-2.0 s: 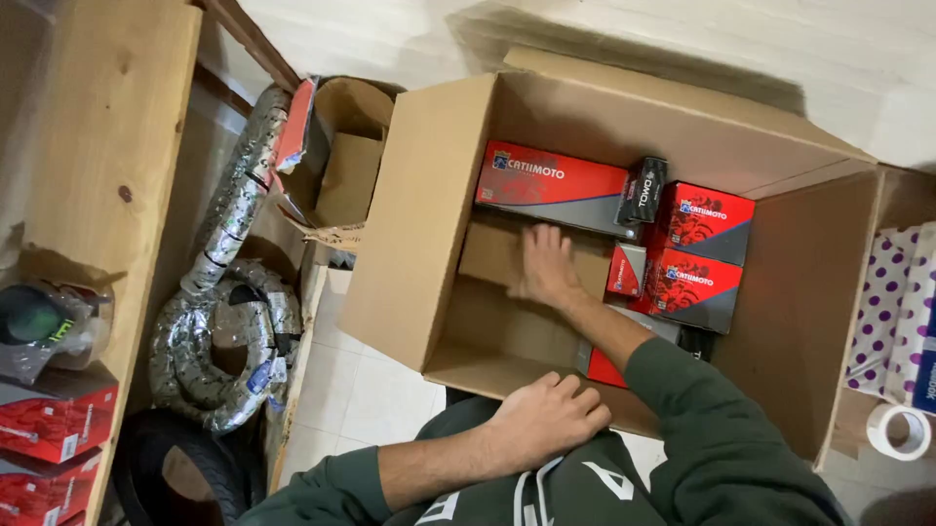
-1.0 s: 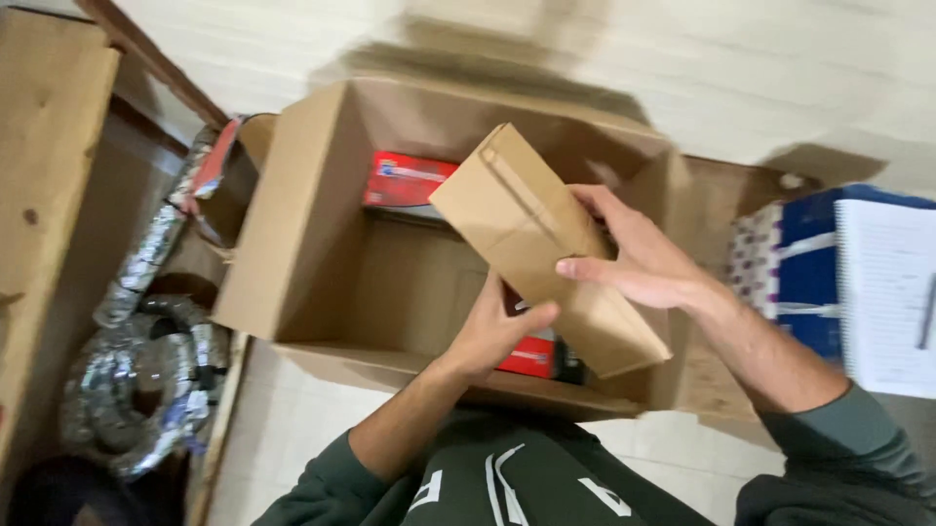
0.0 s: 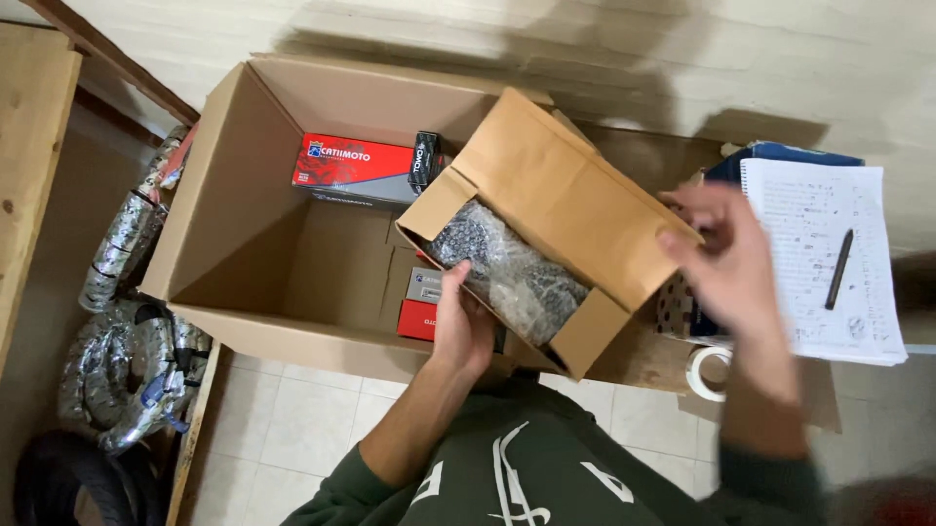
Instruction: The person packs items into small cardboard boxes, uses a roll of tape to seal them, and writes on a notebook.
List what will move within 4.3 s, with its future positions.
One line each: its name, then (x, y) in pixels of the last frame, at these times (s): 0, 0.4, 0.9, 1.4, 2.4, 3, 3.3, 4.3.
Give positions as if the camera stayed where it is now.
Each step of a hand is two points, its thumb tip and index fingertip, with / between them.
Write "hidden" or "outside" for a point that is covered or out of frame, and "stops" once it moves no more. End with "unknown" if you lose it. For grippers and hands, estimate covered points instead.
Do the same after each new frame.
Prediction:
small brown cardboard box: (534, 248) (535, 252) (531, 277) (532, 271) (542, 281) (528, 293) stops
left hand: (467, 267)/(477, 251) (484, 271)/(477, 243) (460, 306)/(410, 240) (380, 277)/(394, 260) (444, 281)/(420, 243) (404, 263)/(422, 228) (452, 310)/(423, 219) (460, 307)/(427, 219)
right hand: (662, 233)/(679, 196) (583, 303)/(642, 250) (600, 325)/(627, 253) (688, 312)/(647, 234) (619, 301)/(649, 273) (626, 373)/(621, 286) (584, 357)/(602, 305) (571, 364)/(588, 302)

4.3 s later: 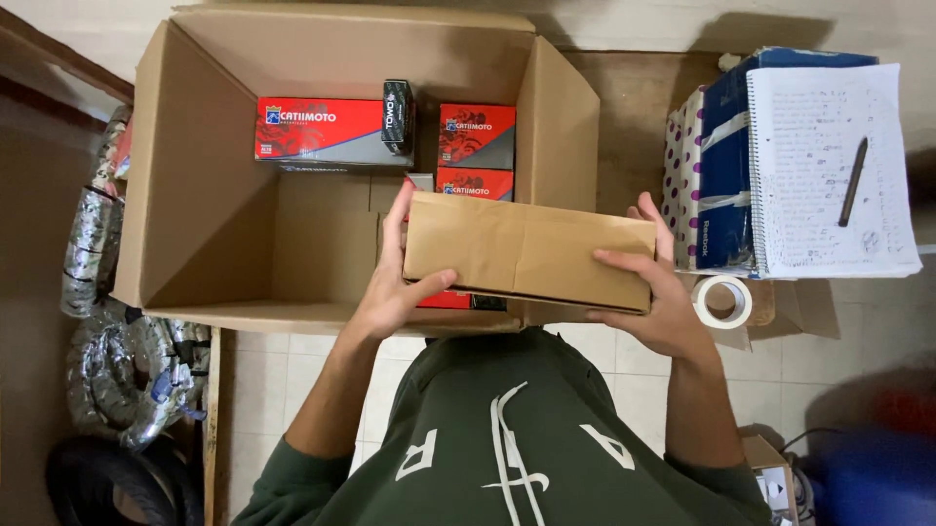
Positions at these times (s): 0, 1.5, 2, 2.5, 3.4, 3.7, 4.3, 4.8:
small brown cardboard box: (529, 253) (653, 342) (635, 335) (634, 312) (649, 308) stops
roll of masking tape: (721, 302) (721, 302) (721, 302) (721, 302) (721, 302) (771, 325) (805, 359) (754, 360)
left hand: (460, 277)/(411, 184) (630, 337)/(569, 314) (580, 325)/(556, 339) (606, 319)/(560, 333) (600, 336)/(563, 298) (635, 364)/(618, 321) (807, 378)/(803, 346) (733, 368)/(728, 367)
right hand: (583, 321)/(595, 254) (695, 347)/(701, 304) (702, 307)/(690, 315) (677, 306)/(696, 314) (711, 339)/(731, 316) (760, 346)/(765, 338) (798, 398)/(800, 378) (748, 393)/(751, 378)

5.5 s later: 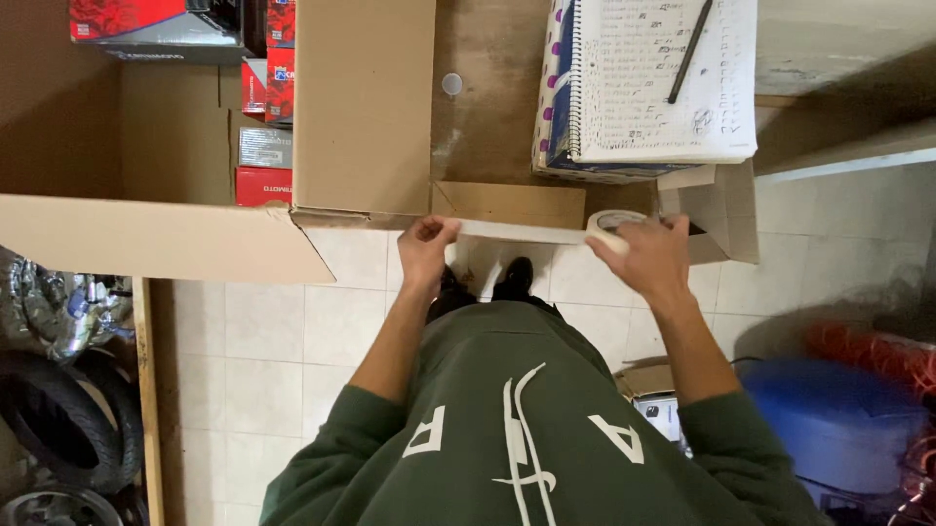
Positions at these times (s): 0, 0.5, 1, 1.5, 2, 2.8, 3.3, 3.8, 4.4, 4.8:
roll of masking tape: (619, 229) (626, 215) (624, 208) (622, 206) (621, 209) (647, 209) (643, 211) (646, 209) (654, 207) (660, 206)
left hand: (460, 224)/(449, 221) (427, 214)/(421, 211) (421, 204)/(409, 196) (419, 208)/(401, 200) (419, 206)/(403, 200) (432, 201)/(424, 199) (411, 217)/(406, 206) (544, 262)/(536, 206) (556, 247)/(589, 203) (546, 245)/(586, 213)
right hand: (586, 238)/(619, 240) (601, 219)/(626, 220) (601, 211)/(620, 208) (600, 206)/(619, 204) (603, 209)/(619, 209) (592, 212)/(604, 230) (602, 216)/(605, 233) (595, 213)/(605, 232) (589, 209)/(604, 223) (587, 210)/(603, 224)

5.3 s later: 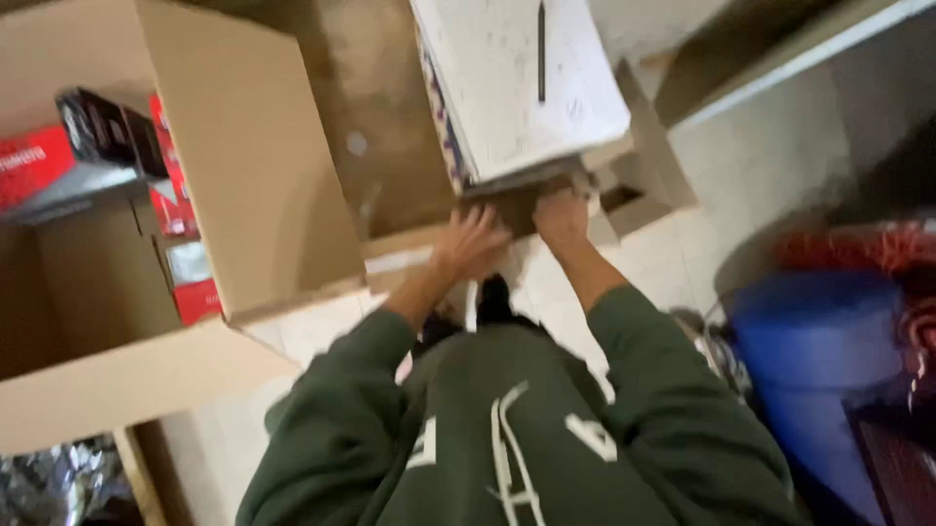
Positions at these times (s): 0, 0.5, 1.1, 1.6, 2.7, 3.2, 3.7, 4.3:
roll of masking tape: (582, 187) (562, 223) (498, 299) (485, 298) (547, 218) stops
left hand: (493, 266)/(504, 235) (493, 258)/(493, 230) (488, 310)/(474, 292) (467, 313)/(461, 305) (358, 276)/(357, 272) (355, 275)/(353, 269) (358, 275)/(352, 269) (363, 273)/(352, 267)
right hand: (540, 213)/(551, 222) (551, 245)/(558, 223) (493, 328)/(489, 306) (476, 335)/(477, 306) (527, 228)/(553, 219) stops

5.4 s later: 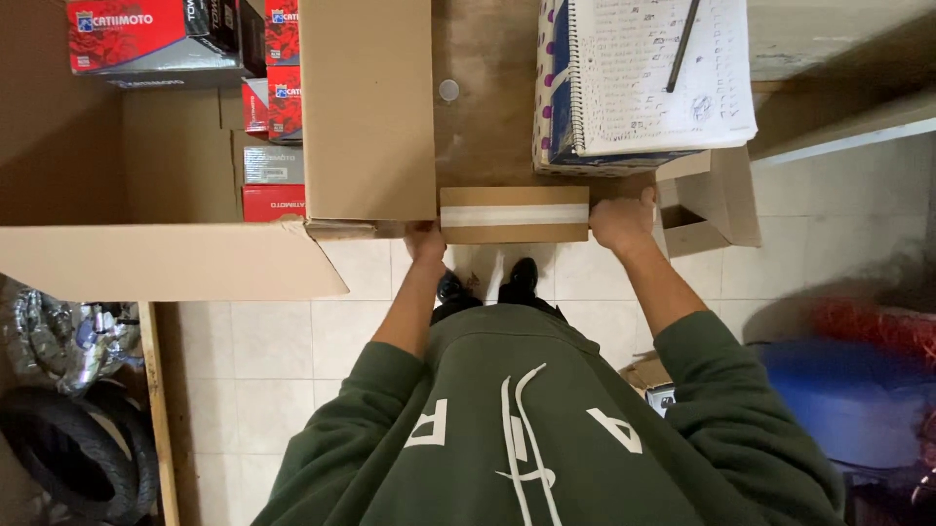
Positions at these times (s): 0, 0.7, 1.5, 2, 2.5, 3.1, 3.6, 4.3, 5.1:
roll of masking tape: (648, 207) (650, 211) (634, 232) (620, 248) (557, 272) (607, 238) (621, 197) stops
left hand: (434, 217)/(426, 215) (571, 275)/(579, 221) (570, 248)/(584, 228) (570, 242)/(573, 224) (535, 271)/(528, 269) (480, 237)/(482, 242) (421, 211)/(422, 211) (412, 203)/(417, 202) (417, 205)/(423, 211)
right hand: (608, 221)/(607, 238) (596, 216)/(605, 232) (668, 180)/(680, 192) (619, 276)/(614, 255) (544, 303)/(549, 286) (578, 249)/(600, 255) (602, 200)/(619, 202) stops

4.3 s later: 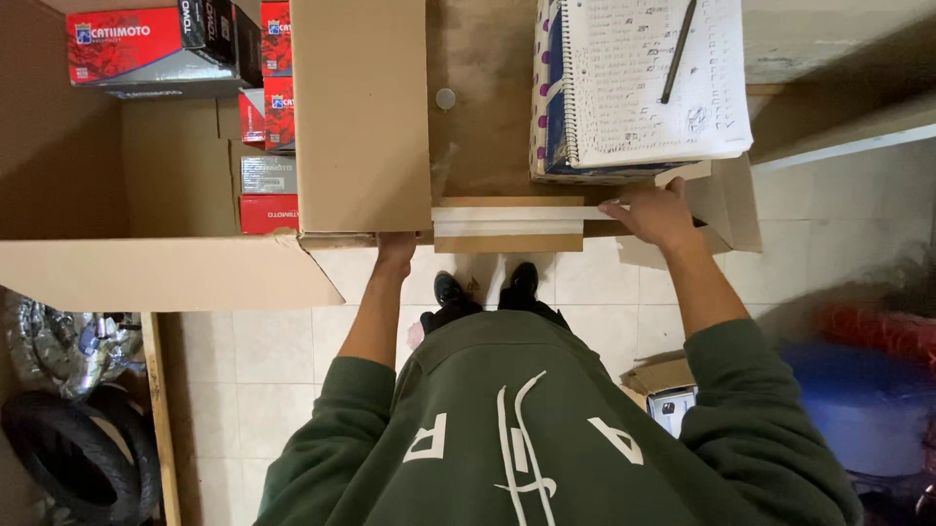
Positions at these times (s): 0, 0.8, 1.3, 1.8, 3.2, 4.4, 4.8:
roll of masking tape: (620, 205) (620, 203) hidden hidden (634, 269) (614, 235) (610, 228)
left hand: (410, 210)/(415, 209) (414, 212)/(421, 217) (428, 203)/(431, 213) (412, 220)/(408, 212) (516, 272)/(519, 239) (460, 237)/(429, 223) (473, 227)/(442, 233)
right hand: (601, 207)/(622, 209) (599, 208)/(618, 210) (590, 207)/(610, 225) (590, 206)/(608, 219) (626, 275)/(632, 268) (598, 246)/(617, 240) (589, 241)/(613, 234)

